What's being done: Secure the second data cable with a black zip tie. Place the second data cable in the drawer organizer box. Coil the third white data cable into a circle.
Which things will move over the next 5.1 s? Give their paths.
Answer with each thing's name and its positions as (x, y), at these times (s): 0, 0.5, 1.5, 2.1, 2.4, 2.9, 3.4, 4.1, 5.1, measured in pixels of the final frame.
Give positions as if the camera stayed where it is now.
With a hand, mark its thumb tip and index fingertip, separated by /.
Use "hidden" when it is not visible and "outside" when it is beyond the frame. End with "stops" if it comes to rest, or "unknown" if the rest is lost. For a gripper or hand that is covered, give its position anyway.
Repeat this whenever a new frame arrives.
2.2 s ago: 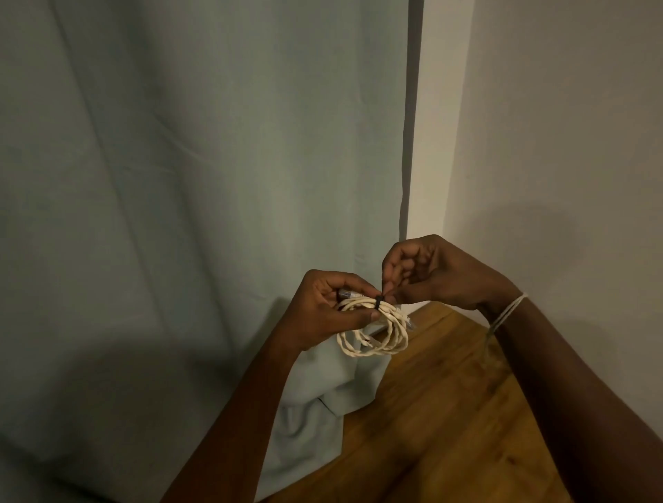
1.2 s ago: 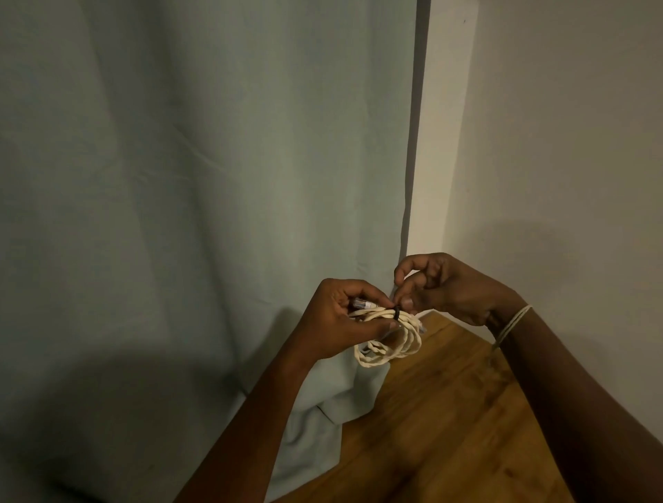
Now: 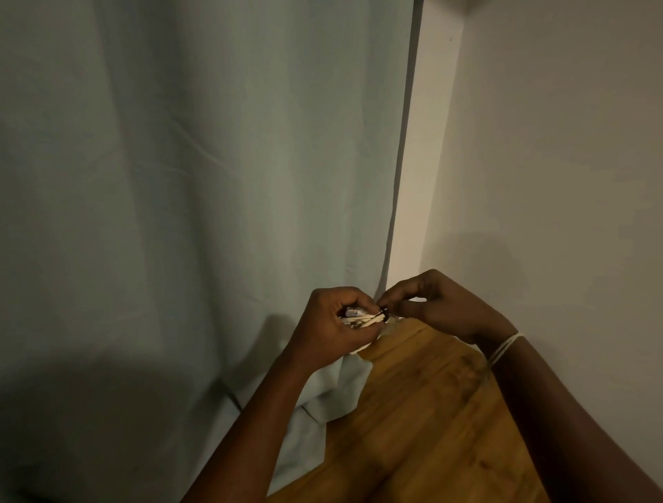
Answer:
white data cable coil with black tie: (366, 323) (379, 332) outside outside outside outside outside hidden hidden
white data cable: hidden hidden hidden hidden hidden hidden hidden outside (305, 501)
left hand: (384, 324)/(377, 308) (382, 314)/(373, 302) outside outside outside outside outside outside (186, 356)/(197, 336)
right hand: (389, 301)/(376, 302) (398, 309)/(383, 293) outside outside outside outside outside outside/(255, 497) (267, 449)/(275, 461)

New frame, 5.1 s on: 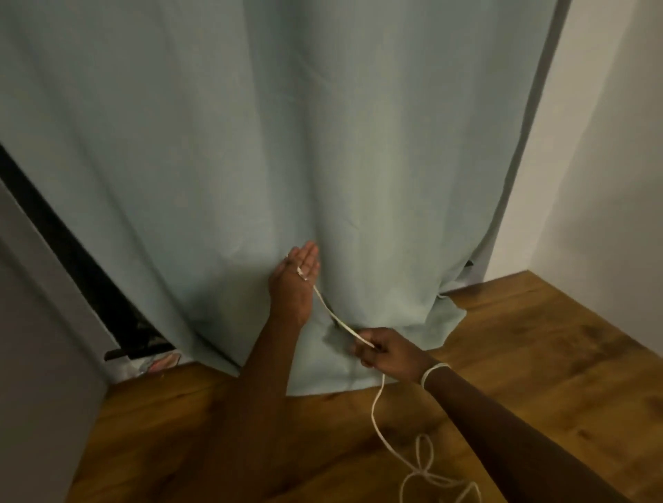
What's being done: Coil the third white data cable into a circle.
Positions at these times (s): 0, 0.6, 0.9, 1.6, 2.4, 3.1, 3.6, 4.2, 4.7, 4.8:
white data cable: (379, 389) (420, 233) (390, 238) (408, 187) (401, 214) (364, 227) (388, 232) (396, 243) (385, 236) (389, 231)
left hand: (296, 264)/(304, 251) (386, 241)/(406, 249) (372, 180)/(380, 182) (401, 181)/(410, 182) (391, 213)/(406, 212) (336, 187)/(345, 187) (384, 228)/(382, 235) (384, 219)/(384, 241) (372, 213)/(379, 241) (376, 208)/(387, 234)
right hand: (353, 347)/(359, 357) (412, 224)/(404, 227) (383, 290)/(388, 305) (403, 196)/(398, 210) (405, 197)/(401, 198) (410, 239)/(408, 252) (428, 258)/(458, 258) (473, 204)/(478, 219) (468, 212)/(503, 207) (476, 195)/(510, 192)

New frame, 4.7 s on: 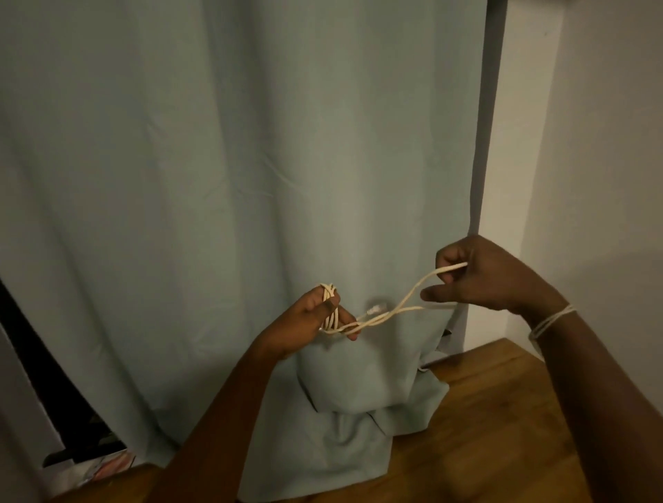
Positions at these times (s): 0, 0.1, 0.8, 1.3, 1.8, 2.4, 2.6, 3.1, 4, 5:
white data cable: (347, 319) (350, 315) (360, 317) (349, 326) (298, 294) (333, 321) (343, 322) (346, 338) (336, 304) (324, 291)
left hand: (337, 295)/(346, 321) (340, 290)/(353, 314) (351, 321)/(345, 331) (335, 305)/(331, 324) (268, 275)/(285, 277) (341, 299)/(344, 299) (342, 300)/(348, 308) (345, 309)/(348, 319) (349, 303)/(351, 305) (320, 264)/(329, 273)
right hand: (421, 296)/(450, 291) (426, 281)/(453, 279) (438, 288)/(459, 273) (435, 285)/(432, 279) (419, 359)/(417, 372) (381, 455)/(372, 466) (389, 395)/(396, 427) (437, 301)/(432, 301) (351, 412)/(352, 409) (325, 378)/(329, 351)

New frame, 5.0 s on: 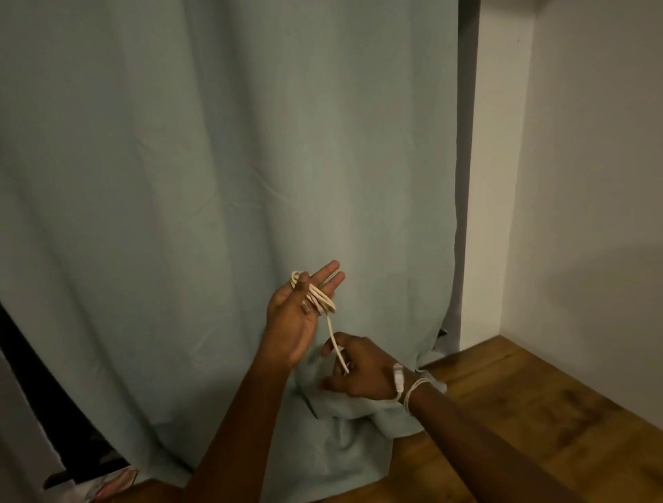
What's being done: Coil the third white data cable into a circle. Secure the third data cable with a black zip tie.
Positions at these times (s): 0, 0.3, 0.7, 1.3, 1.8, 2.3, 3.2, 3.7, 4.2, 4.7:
white data cable: (316, 298) (320, 305) (349, 329) (333, 313) (349, 331) (378, 317) (460, 413) (440, 400) (411, 394) (403, 361)
black zip tie: hidden hidden hidden hidden hidden outside outside outside outside (401, 372)
left hand: (310, 272)/(319, 280) (333, 308)/(324, 305) (362, 335)/(364, 339) (354, 320)/(338, 339) (349, 307)/(350, 330) (365, 291)/(384, 315) (451, 383)/(452, 398) (425, 373)/(433, 390) (395, 367)/(399, 378) (377, 345)/(385, 353)
right hand: (320, 382)/(324, 356) (346, 319)/(344, 326) (383, 348)/(352, 332) (393, 246)/(389, 254) (364, 305)/(348, 305) (399, 299)/(384, 303) (490, 446)/(504, 468) outside outside (404, 381)/(401, 382)

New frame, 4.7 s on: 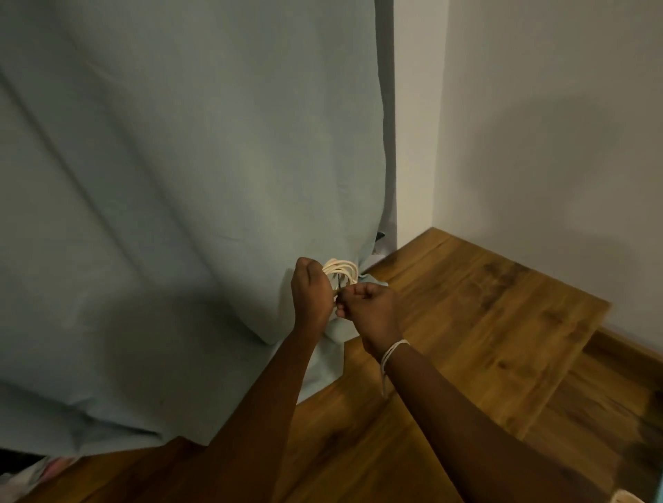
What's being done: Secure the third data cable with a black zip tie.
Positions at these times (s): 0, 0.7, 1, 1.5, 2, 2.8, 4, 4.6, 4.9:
white data cable: (340, 276) (321, 254) (324, 269) (346, 251) (349, 252) (347, 252) (353, 251) stops
black zip tie: (339, 287) (309, 252) (315, 242) (345, 230) (351, 230) (351, 230) (360, 230) stops
left hand: (310, 265)/(319, 272) (300, 243)/(307, 244) (309, 242)/(315, 243) (338, 229)/(339, 228) (341, 229)/(342, 229) (343, 231)/(343, 231) (350, 228)/(355, 229) stops
right hand: (342, 296)/(340, 297) (320, 265)/(323, 262) (329, 259)/(325, 244) (351, 233)/(347, 230) (359, 230)/(355, 227) (357, 231)/(355, 229) (362, 235)/(361, 231) (364, 234)/(363, 225) (367, 229)/(363, 222)

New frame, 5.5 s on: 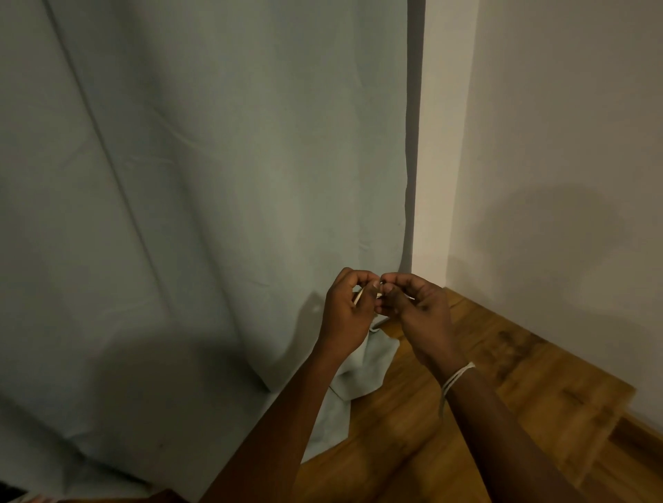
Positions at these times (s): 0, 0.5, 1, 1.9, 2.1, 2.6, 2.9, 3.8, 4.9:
white data cable: (375, 304) (375, 303) (377, 303) (381, 303) (381, 304) (383, 302) (381, 301) (377, 299) (391, 288)
black zip tie: (380, 282) (381, 282) (382, 280) (387, 279) (387, 281) (389, 280) (388, 281) (389, 280) (398, 259)
left hand: (371, 279)/(374, 279) (373, 278)/(377, 278) (372, 275)/(376, 275) (377, 279)/(378, 278) (378, 280)/(380, 279) (379, 278)/(381, 278) (378, 278)/(381, 279) (380, 279)/(383, 280) (386, 257)/(391, 257)
right hand: (389, 286)/(382, 279) (390, 284)/(383, 278) (390, 282)/(384, 275) (391, 282)/(389, 277) (390, 284)/(389, 278) (394, 283)/(390, 279) (392, 284)/(389, 278) (393, 285)/(390, 280) (400, 266)/(401, 256)

